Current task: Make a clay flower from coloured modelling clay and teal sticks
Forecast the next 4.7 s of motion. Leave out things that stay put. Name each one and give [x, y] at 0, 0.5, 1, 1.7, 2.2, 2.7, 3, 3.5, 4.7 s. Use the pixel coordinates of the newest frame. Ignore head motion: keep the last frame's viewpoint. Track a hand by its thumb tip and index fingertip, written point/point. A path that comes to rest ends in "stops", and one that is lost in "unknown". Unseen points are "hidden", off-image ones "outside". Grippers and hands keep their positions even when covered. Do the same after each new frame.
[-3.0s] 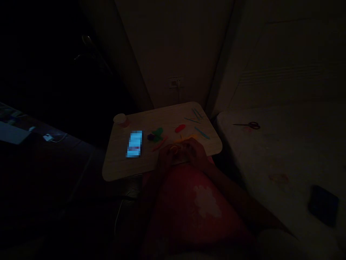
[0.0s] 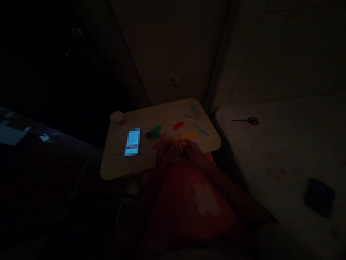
orange clay flower bud: [183, 146] [183, 146] [182, 148] [178, 146] [180, 149] [181, 149] [180, 144] [176, 144] [168, 141]
left hand: [176, 146]/[175, 147] [177, 147]/[177, 146] [178, 150]/[177, 142] [178, 148]/[178, 149] [180, 150]/[181, 149] [179, 149]/[182, 149] [178, 143]/[182, 143] [174, 142]/[177, 144] [164, 140]/[167, 136]
right hand: [180, 143]/[181, 150] [181, 143]/[180, 151] [180, 148]/[178, 149] [182, 147]/[181, 143] [183, 148]/[182, 149] [182, 146]/[183, 150] [181, 141]/[182, 145] [178, 144]/[179, 146] [181, 142]/[183, 141]

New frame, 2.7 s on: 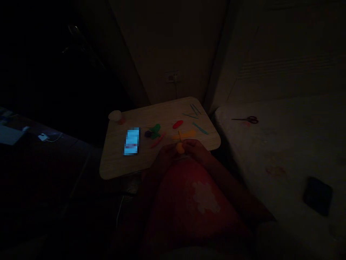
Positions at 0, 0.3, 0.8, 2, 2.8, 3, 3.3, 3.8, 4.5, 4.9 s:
orange clay flower bud: [180, 148] [179, 143] [175, 143] [168, 140] [168, 139] [168, 139] [167, 140] [175, 149] [172, 137] [172, 140]
thin yellow modelling tool: [180, 136] [180, 136] [180, 136] [180, 136] [180, 136] [180, 136] [180, 136] [173, 131] stops
left hand: [179, 148]/[182, 148] [178, 142]/[181, 143] [173, 141]/[177, 143] [164, 139]/[166, 135] [164, 139]/[166, 134] [164, 139]/[166, 133] [163, 139]/[165, 135] [172, 146]/[172, 143] [169, 139]/[167, 135] [169, 138]/[168, 135]
right hand: [181, 145]/[183, 149] [181, 140]/[182, 145] [178, 143]/[179, 145] [180, 141]/[183, 141] [181, 131]/[182, 130] [179, 127]/[175, 122] [179, 118]/[181, 116] [174, 128]/[178, 126] [177, 132]/[176, 135] [174, 136]/[176, 139]

